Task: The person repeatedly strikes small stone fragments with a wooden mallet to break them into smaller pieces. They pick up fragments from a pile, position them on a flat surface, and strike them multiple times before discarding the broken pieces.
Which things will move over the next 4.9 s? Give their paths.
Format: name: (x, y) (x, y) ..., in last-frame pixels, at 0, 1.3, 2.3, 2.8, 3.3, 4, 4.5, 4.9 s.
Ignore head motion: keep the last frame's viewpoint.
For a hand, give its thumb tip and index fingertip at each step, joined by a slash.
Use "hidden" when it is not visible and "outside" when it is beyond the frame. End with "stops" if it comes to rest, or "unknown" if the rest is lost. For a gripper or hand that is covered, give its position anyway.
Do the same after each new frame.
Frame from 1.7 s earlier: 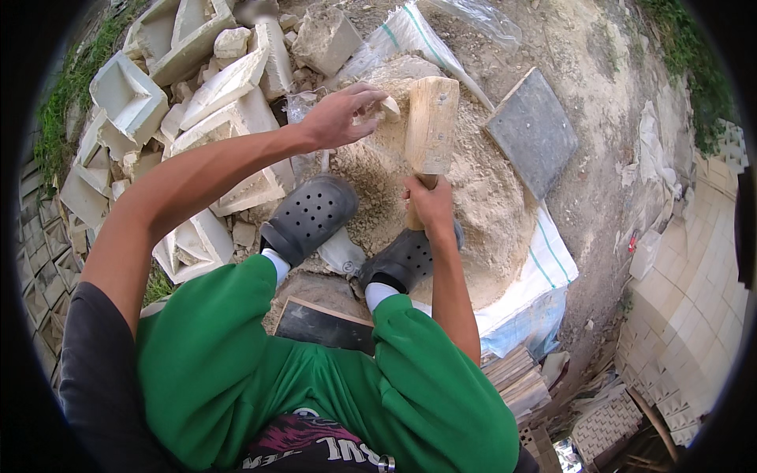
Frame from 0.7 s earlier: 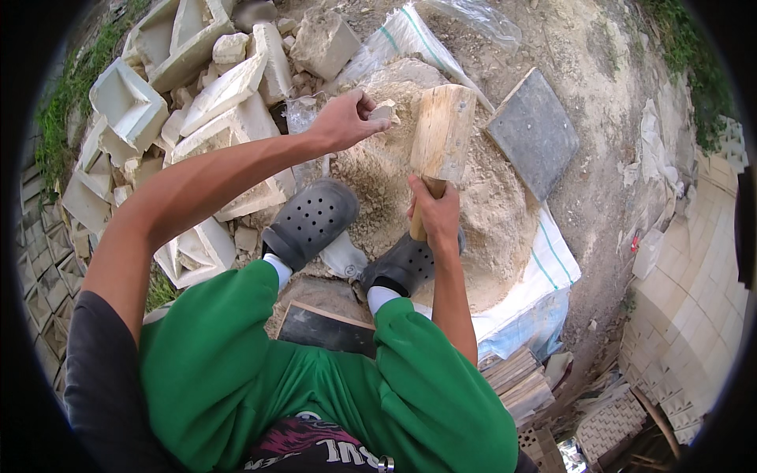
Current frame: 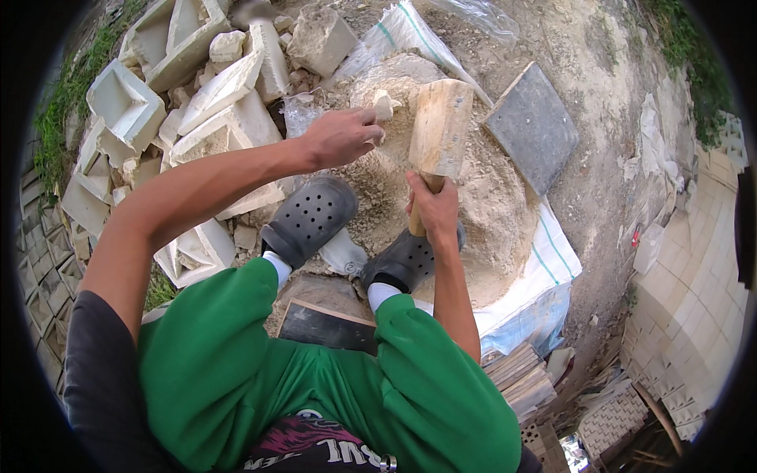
wooden mallet: (439, 138) (439, 139) (438, 124) (425, 123) (420, 120) (441, 145) (450, 137) (401, 124)
small pale stone fragment: (382, 106) (383, 124) (365, 120) (366, 125) (367, 125) (360, 139) (376, 130) (357, 138)
left hand: (375, 147)/(377, 137) (364, 147)/(384, 129) (360, 134)/(370, 112) (361, 138)/(373, 118) (365, 137)/(373, 119) (351, 152)/(368, 134) (365, 140)/(383, 126) (346, 150)/(364, 130)
right hand: (409, 172)/(417, 182) (409, 172)/(418, 182) (412, 172)/(423, 174) (405, 173)/(415, 168) (404, 169)/(417, 166) (412, 181)/(416, 188) (421, 179)/(423, 183) (387, 172)/(397, 164)

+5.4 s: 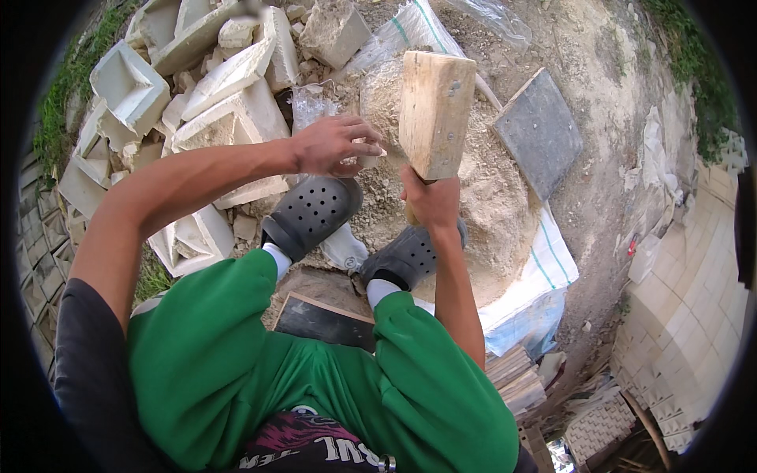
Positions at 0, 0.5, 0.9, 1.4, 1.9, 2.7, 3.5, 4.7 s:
wooden mallet: (435, 125) (465, 144) (470, 136) (450, 140) (430, 140) (464, 126) (425, 119) (459, 112)
small pale stone fragment: (370, 155) (386, 138) (372, 137) (367, 123) (374, 111) (386, 109) (385, 109) (380, 113)
left hand: (356, 168)/(379, 153) (375, 147)/(398, 133) (359, 147)/(382, 134) (355, 135)/(377, 114) (373, 130)/(377, 98) (383, 125)/(391, 99) (381, 125)/(391, 101) (377, 128)/(385, 104)
right hand: (400, 166)/(410, 162) (435, 182)/(438, 188) (422, 179)/(426, 177) (403, 179)/(407, 178) (406, 183)/(411, 189) (425, 170)/(431, 170) (405, 165)/(412, 168) (416, 158)/(419, 167)

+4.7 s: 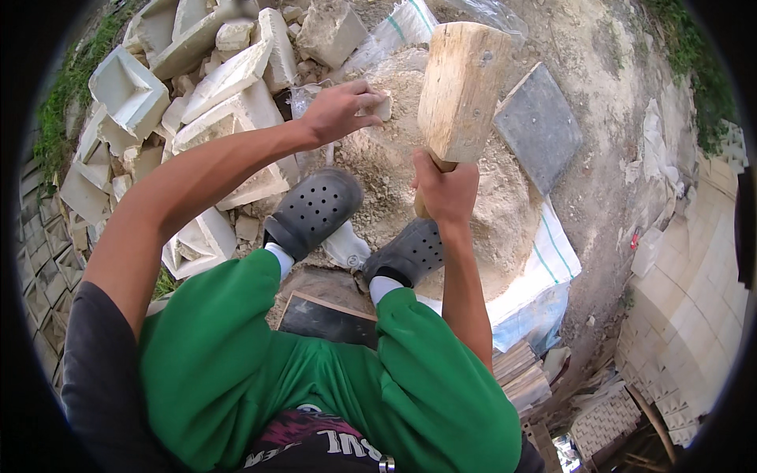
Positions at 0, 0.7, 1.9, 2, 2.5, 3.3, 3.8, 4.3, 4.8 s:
wooden mallet: (459, 104) (435, 111) (456, 131) (457, 132) (464, 131) (448, 130) (456, 120) (461, 113) (453, 111)
small pale stone fragment: (381, 108) (388, 104) (412, 110) (416, 107) (398, 97) (395, 100) (397, 100) (395, 101) (386, 100)
left hand: (378, 123)/(386, 98) (384, 119)/(392, 95) (405, 118)/(417, 99) (407, 115)/(422, 100) (390, 104)/(396, 87) (388, 108)/(389, 92) (384, 109)/(383, 97) stops
right hand: (417, 151)/(420, 160) (402, 153)/(413, 155) (420, 168)/(421, 174) (421, 167)/(421, 174) (427, 163)/(426, 170) (417, 169)/(417, 176) (418, 166)/(422, 161) (420, 160)/(423, 157) (421, 160)/(426, 157)

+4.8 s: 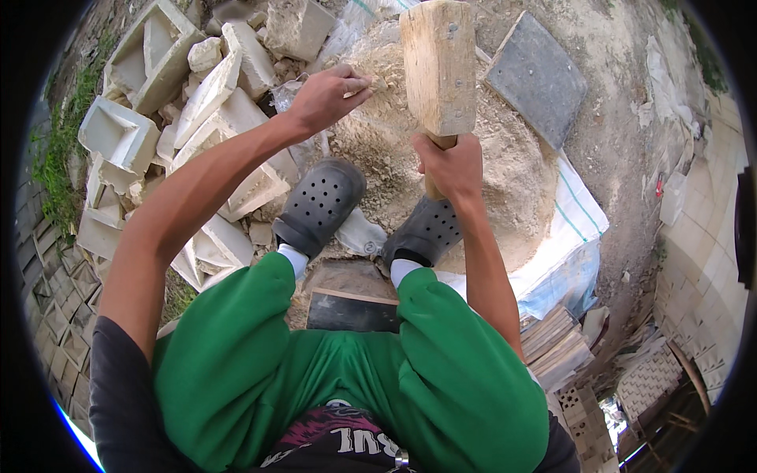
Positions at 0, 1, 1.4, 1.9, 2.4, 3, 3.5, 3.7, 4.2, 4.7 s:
wooden mallet: (439, 80) (439, 82) (414, 90) (415, 98) (455, 79) (466, 86) (465, 84) (426, 96) (411, 89) (414, 80)
left hand: (368, 94)/(371, 83) (366, 94)/(369, 84) (367, 95)/(371, 82) (357, 105)/(359, 85) (365, 95)/(366, 80) stops
right hand: (416, 138)/(422, 134) (414, 142)/(423, 139) (404, 145)/(412, 145) (402, 151)/(413, 147) (411, 140)/(423, 135) (405, 144)/(412, 137) (410, 140)/(417, 129) (408, 148)/(416, 147) (403, 142)/(415, 139) (404, 135)/(417, 136)

